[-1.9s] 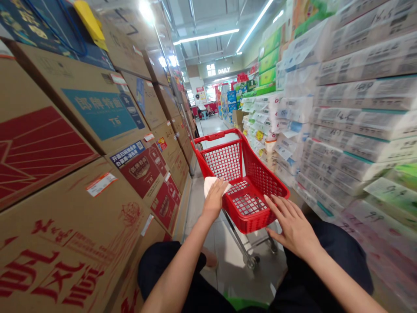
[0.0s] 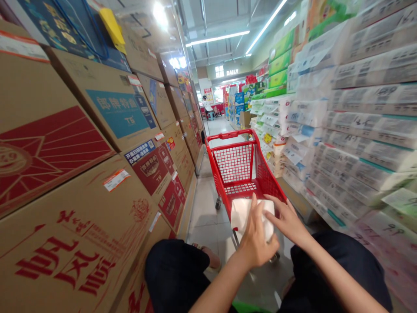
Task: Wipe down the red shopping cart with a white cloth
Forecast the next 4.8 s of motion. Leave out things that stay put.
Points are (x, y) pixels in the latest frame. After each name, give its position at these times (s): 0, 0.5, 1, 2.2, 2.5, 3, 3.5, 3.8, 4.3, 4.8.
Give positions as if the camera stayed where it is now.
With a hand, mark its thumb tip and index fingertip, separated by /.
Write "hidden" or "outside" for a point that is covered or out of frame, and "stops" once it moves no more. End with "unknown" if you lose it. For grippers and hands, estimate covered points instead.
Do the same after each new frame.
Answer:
red shopping cart: (242, 178) (244, 179) (241, 179) (241, 179) (240, 179) (241, 182) (246, 186) (250, 183) (254, 184) (256, 185)
white cloth: (250, 217) (288, 192) (268, 212) (257, 219) (276, 206) (263, 217) (257, 205) (252, 207) (268, 188) (281, 181)
left hand: (272, 236)/(263, 203) (253, 219)/(247, 201) (249, 219)/(246, 201) (242, 217)/(242, 195) (242, 219)/(242, 193) (234, 215)/(226, 191) (231, 211)/(228, 194) (245, 221)/(235, 196) (241, 215)/(232, 192) (244, 218)/(242, 197)
right hand: (267, 209)/(264, 197) (297, 203)/(300, 194) (274, 224)/(255, 204) (246, 234)/(236, 211) (280, 218)/(267, 201) (264, 232)/(253, 213) (271, 213)/(254, 198) (265, 223)/(248, 202) (276, 205)/(260, 187) (287, 192)/(271, 180)

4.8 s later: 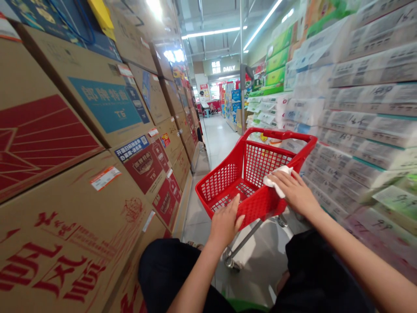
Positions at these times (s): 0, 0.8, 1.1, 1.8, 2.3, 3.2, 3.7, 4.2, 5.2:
white cloth: (278, 179) (301, 167) (291, 174) (302, 162) (297, 167) (285, 174) (286, 174) (281, 177) (270, 186)
left hand: (241, 217)/(239, 195) (239, 214)/(242, 194) (240, 215)/(243, 195) (240, 216)/(245, 196) (241, 218)/(245, 196) (255, 216)/(259, 193) (258, 220)/(258, 193) (245, 217)/(245, 199) (236, 224)/(240, 206)
right hand: (283, 190)/(267, 178) (306, 185)/(293, 166) (301, 188)/(284, 172) (305, 177)/(293, 161) (300, 182)/(288, 165) (293, 187)/(278, 171) (294, 188)/(277, 173) (292, 193)/(276, 175) (284, 203)/(266, 184)

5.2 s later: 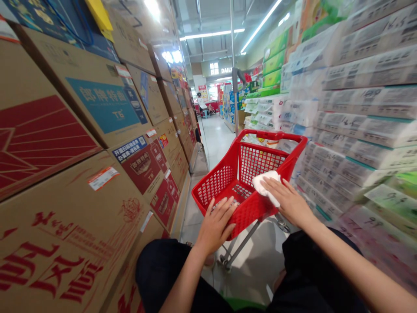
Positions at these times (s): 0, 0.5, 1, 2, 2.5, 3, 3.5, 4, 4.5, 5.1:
white cloth: (267, 185) (253, 197) (254, 201) (279, 208) (283, 207) (272, 212) (274, 212) (283, 210) (297, 208) (311, 208)
left hand: (233, 223)/(238, 205) (232, 220)/(236, 202) (237, 222)/(242, 206) (236, 218)/(239, 203) (238, 218)/(245, 203) (238, 220)/(246, 206) (254, 229)/(257, 201) (254, 221)/(263, 197) (246, 208)/(257, 187) (248, 205)/(255, 184)
right hand: (280, 202)/(263, 184) (268, 213)/(249, 194) (268, 218)/(249, 198) (273, 226)/(267, 204) (281, 225)/(275, 204) (269, 226)/(261, 206) (264, 224)/(263, 203) (274, 224)/(274, 203) (293, 222)/(294, 201) (298, 217)/(304, 197)

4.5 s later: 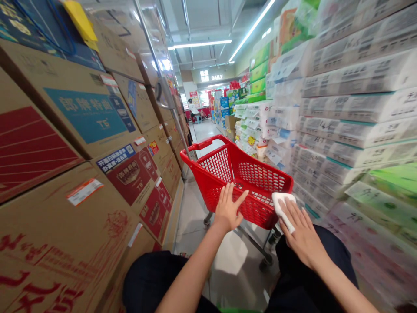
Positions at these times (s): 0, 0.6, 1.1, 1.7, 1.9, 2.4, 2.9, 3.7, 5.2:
red shopping cart: (238, 184) (242, 187) (242, 188) (239, 191) (238, 191) (239, 191) (236, 190) (239, 191) (239, 194)
white cloth: (284, 209) (297, 208) (285, 207) (260, 209) (272, 208) (257, 209) (290, 211) (274, 209) (236, 205)
left hand: (237, 213)/(246, 190) (239, 209)/(244, 188) (235, 209)/(243, 189) (236, 214)/(242, 193) (232, 215)/(238, 193) (238, 215)/(242, 193) (241, 216)/(242, 193) (243, 217)/(242, 194) (217, 205)/(219, 186)
right hand: (281, 223)/(281, 202) (286, 217)/(290, 198) (279, 219)/(274, 200) (249, 215)/(245, 195) (268, 220)/(261, 200) (245, 216)/(243, 195) (276, 216)/(275, 195) (260, 217)/(258, 196) (230, 214)/(225, 194)

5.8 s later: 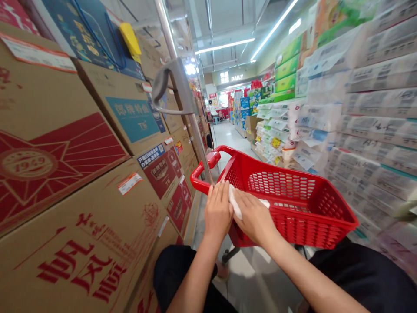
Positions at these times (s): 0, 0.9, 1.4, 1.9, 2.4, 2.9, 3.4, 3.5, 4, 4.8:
red shopping cart: (271, 200) (270, 200) (269, 197) (269, 198) (267, 199) (266, 197) (265, 196) (265, 196) (259, 196) (242, 193)
white cloth: (245, 203) (263, 208) (290, 213) (276, 213) (297, 220) (309, 221) (325, 222) (327, 223) (318, 223) (296, 225)
left hand: (225, 201)/(229, 183) (236, 207)/(244, 188) (245, 213)/(253, 192) (251, 213)/(254, 195) (254, 219)/(256, 197) (257, 219)/(259, 197) (257, 218)/(265, 198) (261, 219)/(269, 199) (249, 213)/(260, 199) (246, 217)/(255, 205)
right hand: (237, 209)/(233, 190) (260, 222)/(250, 199) (285, 222)/(279, 201) (260, 218)/(259, 194) (275, 220)/(278, 197) (290, 226)/(288, 202) (310, 225)/(307, 202) (304, 223)/(305, 200) (312, 226)/(310, 202) (305, 242)/(288, 217)

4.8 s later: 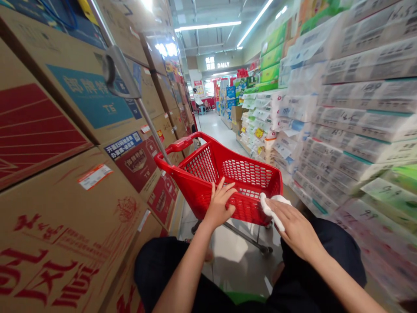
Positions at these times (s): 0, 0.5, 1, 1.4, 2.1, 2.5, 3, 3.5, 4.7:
red shopping cart: (225, 183) (227, 181) (234, 181) (238, 180) (236, 183) (235, 177) (239, 177) (239, 179) (235, 179)
white cloth: (274, 209) (264, 209) (251, 223) (263, 230) (276, 218) (253, 221) (260, 217) (265, 207) (257, 192)
left hand: (228, 205)/(237, 193) (228, 205)/(237, 194) (239, 201)/(248, 194) (250, 209)/(253, 197) (233, 205)/(246, 197) (245, 210)/(246, 202) (250, 209)/(248, 196) (244, 215)/(244, 196) (254, 221)/(241, 193)
right hand: (280, 223)/(267, 202) (267, 216)/(252, 199) (251, 226)/(239, 206) (263, 233)/(254, 223) (277, 221)/(268, 212) (256, 221)/(245, 211) (263, 220)/(251, 210) (268, 208)/(255, 200) (261, 194)/(249, 187)

